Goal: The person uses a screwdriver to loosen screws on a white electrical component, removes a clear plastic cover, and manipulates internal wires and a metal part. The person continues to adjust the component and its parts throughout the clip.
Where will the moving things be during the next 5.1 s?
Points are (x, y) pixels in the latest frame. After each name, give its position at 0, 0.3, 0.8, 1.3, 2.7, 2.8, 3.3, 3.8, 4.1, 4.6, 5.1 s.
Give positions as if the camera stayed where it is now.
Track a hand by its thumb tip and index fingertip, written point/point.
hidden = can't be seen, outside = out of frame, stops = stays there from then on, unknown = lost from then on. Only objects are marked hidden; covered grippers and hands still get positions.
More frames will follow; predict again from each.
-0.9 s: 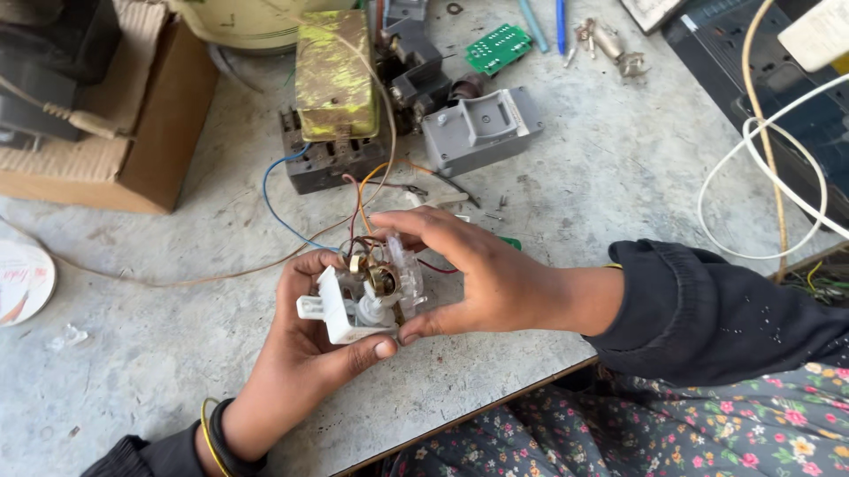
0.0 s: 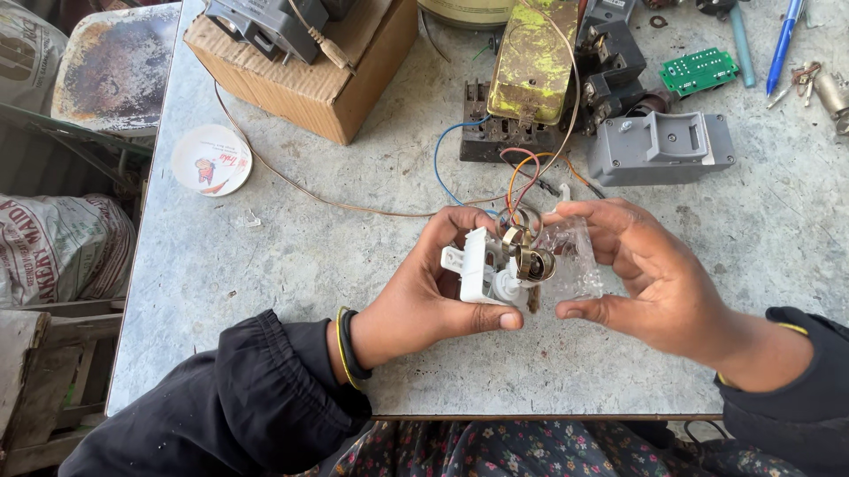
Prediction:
white plastic timer housing with wires: (483, 269) (493, 272) (488, 258) (487, 278) (490, 286) (490, 285) (481, 278) (483, 285) (486, 292) (499, 296) (486, 288)
clear plastic cover: (570, 260) (573, 263) (563, 268) (555, 283) (571, 301) (575, 298) (600, 284) (617, 275) (591, 280) (571, 281) (543, 314)
coiled metal spring: (532, 261) (535, 248) (537, 268) (525, 300) (512, 324) (514, 323) (524, 312) (533, 293) (542, 291) (557, 293) (513, 313)
left hand: (512, 320)/(496, 232) (505, 309)/(500, 224) (506, 315)/(504, 213) (512, 339)/(516, 228) (483, 328)/(529, 250) (484, 329)/(529, 248) (490, 336)/(518, 251) (491, 312)/(514, 260) (500, 300)/(514, 273) (503, 294)/(521, 279) (519, 355)/(510, 271)
right hand: (565, 316)/(561, 213) (570, 316)/(559, 220) (575, 299)/(556, 247) (555, 344)/(546, 232) (574, 348)/(546, 265) (580, 344)/(551, 263) (595, 335)/(570, 252) (607, 325)/(589, 242) (588, 329)/(571, 244) (567, 332)/(547, 246) (547, 343)/(522, 275)

